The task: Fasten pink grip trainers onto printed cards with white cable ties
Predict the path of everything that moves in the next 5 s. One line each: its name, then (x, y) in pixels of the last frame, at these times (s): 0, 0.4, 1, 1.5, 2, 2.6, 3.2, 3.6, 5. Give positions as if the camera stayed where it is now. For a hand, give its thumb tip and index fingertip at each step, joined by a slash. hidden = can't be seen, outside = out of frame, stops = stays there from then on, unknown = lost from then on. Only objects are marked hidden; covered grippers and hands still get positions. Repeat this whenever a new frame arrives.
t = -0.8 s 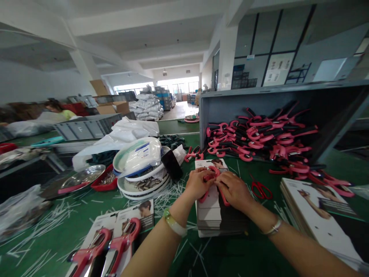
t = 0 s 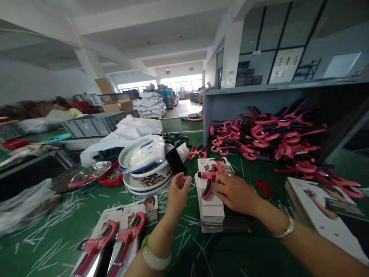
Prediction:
pink and black grip trainer: (212, 179) (210, 178) (210, 176) (210, 176) (211, 175) (210, 172) (204, 170) (205, 177) (217, 181)
printed backing card: (219, 196) (219, 196) (219, 196) (219, 196) (219, 196) (217, 191) (213, 184) (212, 189) (225, 193)
red scissors: (264, 187) (264, 187) (264, 187) (264, 187) (264, 187) (264, 187) (264, 187) (264, 187) (257, 180)
left hand: (191, 178)/(185, 174) (201, 183)/(205, 181) (202, 184)/(205, 183) (201, 184)/(205, 181) (202, 181)/(206, 180) (200, 178)/(203, 180) (205, 185)/(208, 184) (196, 190)/(200, 182) (215, 186)/(215, 187)
right hand: (218, 193)/(218, 194) (210, 184)/(210, 186) (211, 185)/(208, 184) (209, 186)/(206, 186) (207, 183)/(204, 182) (201, 182)/(199, 181) (201, 187)/(197, 186) (204, 193)/(204, 198) (259, 184)/(252, 176)

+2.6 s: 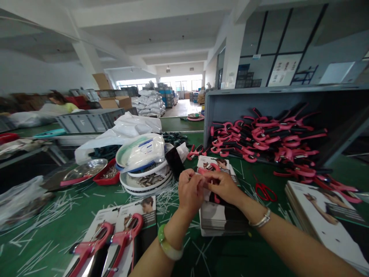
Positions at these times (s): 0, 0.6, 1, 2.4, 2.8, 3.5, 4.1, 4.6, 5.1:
pink and black grip trainer: (212, 172) (205, 171) (204, 178) (224, 184) (226, 182) (227, 183) (226, 182) (226, 181) (224, 183)
printed backing card: (218, 192) (214, 185) (213, 190) (227, 194) stops
red scissors: (264, 190) (264, 190) (264, 190) (259, 182) (242, 194) (243, 193) (245, 192) (243, 190) (247, 196)
left hand: (202, 179)/(205, 180) (207, 186)/(210, 185) (197, 191)/(201, 183) (217, 187)/(216, 188) (213, 181)/(213, 188) (214, 181)/(214, 186) (215, 180)/(213, 187) (216, 184)/(215, 190) (206, 175)/(208, 180)
right hand: (203, 183)/(201, 182) (202, 188)/(198, 187) (206, 194)/(206, 200) (261, 186)/(253, 177) (253, 194)/(236, 185) (247, 194)/(233, 185) (241, 197)/(234, 188) (230, 184)/(236, 191) (235, 190)/(237, 195)

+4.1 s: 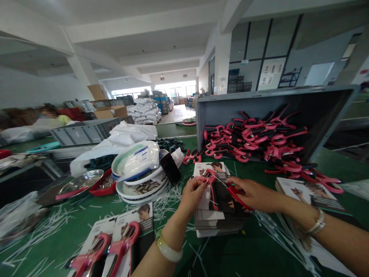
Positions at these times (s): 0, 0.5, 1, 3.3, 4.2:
pink and black grip trainer: (209, 182) (208, 181) (209, 184) hidden (76, 242)
printed backing card: (218, 194) (216, 193) (214, 195) hidden (89, 243)
red scissors: (233, 192) (229, 190) (234, 195) (257, 187) (265, 191)
left hand: (205, 183)/(205, 189) (207, 186)/(206, 192) (197, 178)/(200, 183) unknown
right hand: (229, 196)/(223, 189) (218, 184)/(224, 191) (222, 190)/(226, 195) (256, 195)/(258, 198) (266, 191)/(267, 197)

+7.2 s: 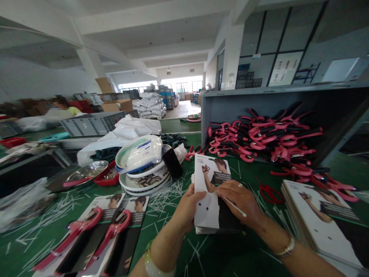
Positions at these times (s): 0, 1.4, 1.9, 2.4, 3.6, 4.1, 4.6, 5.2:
printed backing card: (214, 192) (208, 197) (190, 191) (212, 197) (211, 188) (212, 190) stops
white cable tie: (232, 205) hidden (187, 179) (185, 181) hidden hidden hidden hidden
left hand: (208, 194)/(204, 184) (199, 201)/(203, 187) (191, 195)/(192, 188) (201, 201)/(202, 190) (206, 187)/(199, 175) (202, 198)/(197, 188) (200, 200)/(196, 189) (199, 200)/(195, 190)
right hand: (221, 195)/(212, 193) (213, 174)/(211, 179) (205, 189)/(204, 195) (208, 182)/(204, 184) (261, 210)/(258, 210) (265, 209)/(263, 213) (268, 208)/(259, 208) (265, 198)/(255, 196)

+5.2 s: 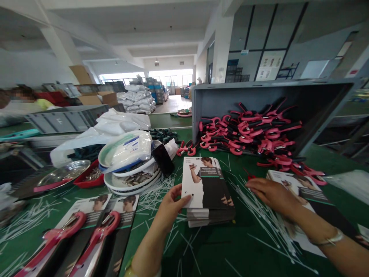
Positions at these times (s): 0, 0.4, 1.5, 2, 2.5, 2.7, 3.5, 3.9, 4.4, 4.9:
printed backing card: (205, 184) (204, 186) (197, 186) (203, 185) (202, 187) (202, 188) (208, 172) (208, 173) (204, 173) (198, 179)
white cable tie: hidden (248, 175) (209, 199) (219, 192) (232, 196) (229, 193) (214, 181) (217, 184) (216, 189) (213, 179)
left hand: (191, 195)/(187, 185) (193, 197)/(187, 185) (186, 196)/(184, 183) (200, 199)/(198, 196) (194, 204)/(200, 201) (196, 205)/(204, 205) (211, 176)/(214, 177) (215, 178)/(217, 178) (219, 186)/(215, 189) (209, 181)/(202, 183)
right hand: (253, 188)/(244, 187) (245, 177)/(241, 175) (220, 199)/(214, 203) (216, 193)/(213, 195) (215, 214)/(209, 201) (215, 213)/(209, 200) (226, 189)/(219, 184) (226, 187)/(219, 183) (224, 189)/(218, 185) (219, 199)/(213, 187)

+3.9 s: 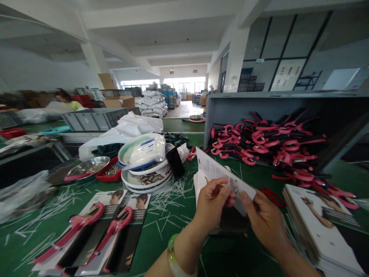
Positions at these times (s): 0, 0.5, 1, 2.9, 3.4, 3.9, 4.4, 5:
printed backing card: (225, 178) (221, 178) (216, 183) (217, 195) (213, 199) (221, 204) stops
white cable tie: (232, 191) (231, 196) (229, 186) (225, 208) hidden hidden hidden hidden
pink and black grip trainer: hidden hidden hidden (228, 158) (218, 188) (218, 189) (220, 194) (220, 194)
left hand: (231, 185)/(231, 185) (235, 193)/(229, 196) (225, 187)/(217, 189) (208, 217)/(206, 190) (207, 217)/(199, 187) (212, 175)/(210, 170) (221, 181)/(220, 180) (220, 181)/(222, 182)
right hand: (241, 195)/(233, 190) (240, 197)/(233, 193) (234, 206)/(227, 194) (238, 156)/(235, 159) (225, 192)/(224, 184) (226, 195)/(221, 195) (219, 186)/(221, 191) (221, 185)/(223, 191)

